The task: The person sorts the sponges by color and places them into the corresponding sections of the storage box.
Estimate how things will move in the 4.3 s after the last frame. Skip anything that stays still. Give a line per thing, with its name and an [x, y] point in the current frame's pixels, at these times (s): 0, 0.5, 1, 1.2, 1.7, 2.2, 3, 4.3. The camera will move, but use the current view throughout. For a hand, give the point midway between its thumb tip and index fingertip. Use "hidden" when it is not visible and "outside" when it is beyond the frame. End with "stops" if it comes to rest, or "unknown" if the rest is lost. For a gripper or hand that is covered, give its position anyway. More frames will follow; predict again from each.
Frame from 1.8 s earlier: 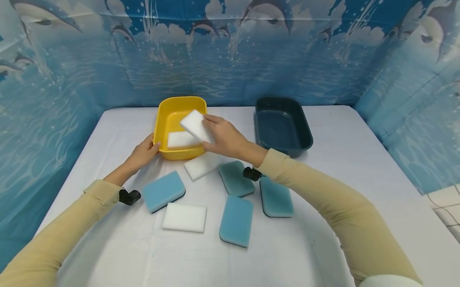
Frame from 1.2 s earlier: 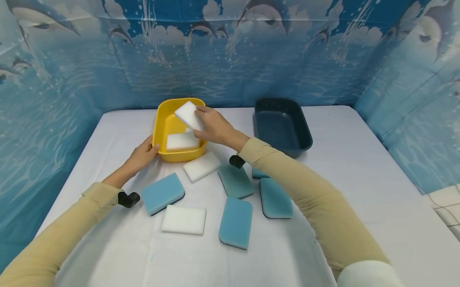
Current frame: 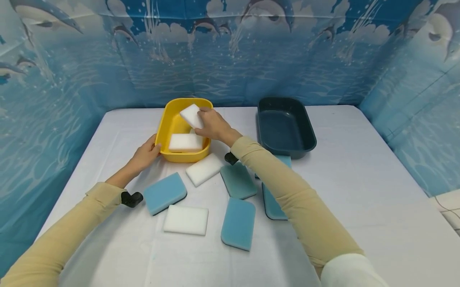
right hand: [203, 122] [201, 121] [201, 125] [201, 124] [202, 132] [205, 142] [202, 177] [202, 212]

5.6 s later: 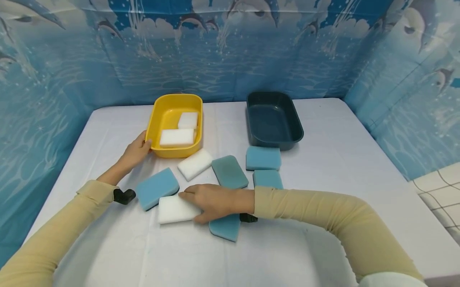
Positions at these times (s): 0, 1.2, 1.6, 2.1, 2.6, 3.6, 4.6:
white sponge: [180, 208] [188, 193] [186, 181] [185, 160] [184, 141] [184, 114] [181, 112]
right hand: [193, 208] [201, 194] [200, 181] [200, 161] [199, 144] [197, 117] [194, 115]

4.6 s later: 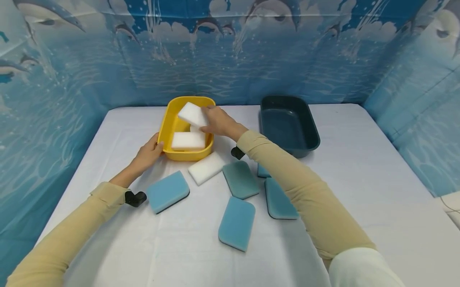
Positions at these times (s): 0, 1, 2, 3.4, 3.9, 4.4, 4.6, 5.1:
white sponge: [206, 168] [206, 168] [206, 168] [207, 172] [208, 168] [208, 165] [207, 162] [202, 144]
right hand: [207, 119] [217, 126] [225, 158] [220, 164] [221, 161] [223, 158] [222, 155] [219, 140]

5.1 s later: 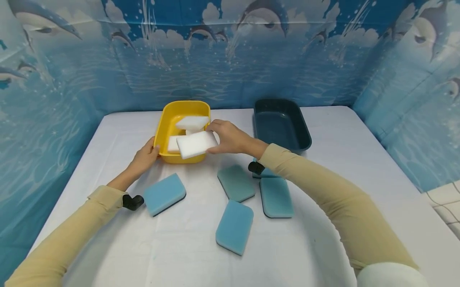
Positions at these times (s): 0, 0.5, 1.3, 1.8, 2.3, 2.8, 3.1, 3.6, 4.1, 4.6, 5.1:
white sponge: [197, 144] [192, 138] [188, 132] [190, 135] stops
left hand: [167, 141] [166, 140] [166, 140] [167, 140] [166, 140] [159, 139] [152, 144] [156, 169] [171, 191] [178, 198] [177, 197]
right hand: [213, 142] [208, 136] [201, 129] [202, 129] [204, 128] [210, 135] [218, 139] [253, 142] [308, 137] [322, 133] [315, 134]

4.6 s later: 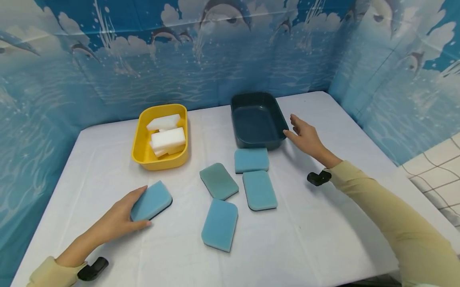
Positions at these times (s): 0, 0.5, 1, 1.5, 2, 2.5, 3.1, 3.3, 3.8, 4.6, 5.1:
blue scouring sponge: [151, 203] [151, 203] [150, 202] [150, 201] [151, 197] [162, 186] [177, 173] [180, 170] [189, 162] [203, 153] [207, 149]
left hand: [157, 203] [157, 203] [155, 202] [154, 201] [155, 197] [166, 186] [180, 173] [183, 171] [192, 163] [206, 152] [210, 149]

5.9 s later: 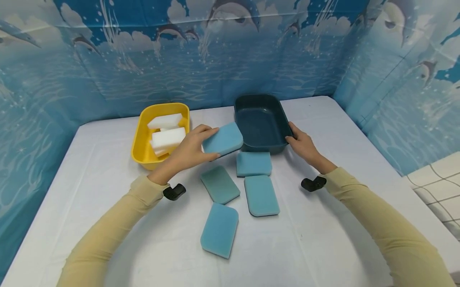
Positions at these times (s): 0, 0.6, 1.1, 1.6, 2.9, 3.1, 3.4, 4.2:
blue scouring sponge: [222, 141] [231, 132] [241, 125] [252, 120] [257, 129] stops
left hand: [226, 141] [235, 132] [245, 126] [255, 121] [237, 133] [230, 150] [224, 164] [225, 178]

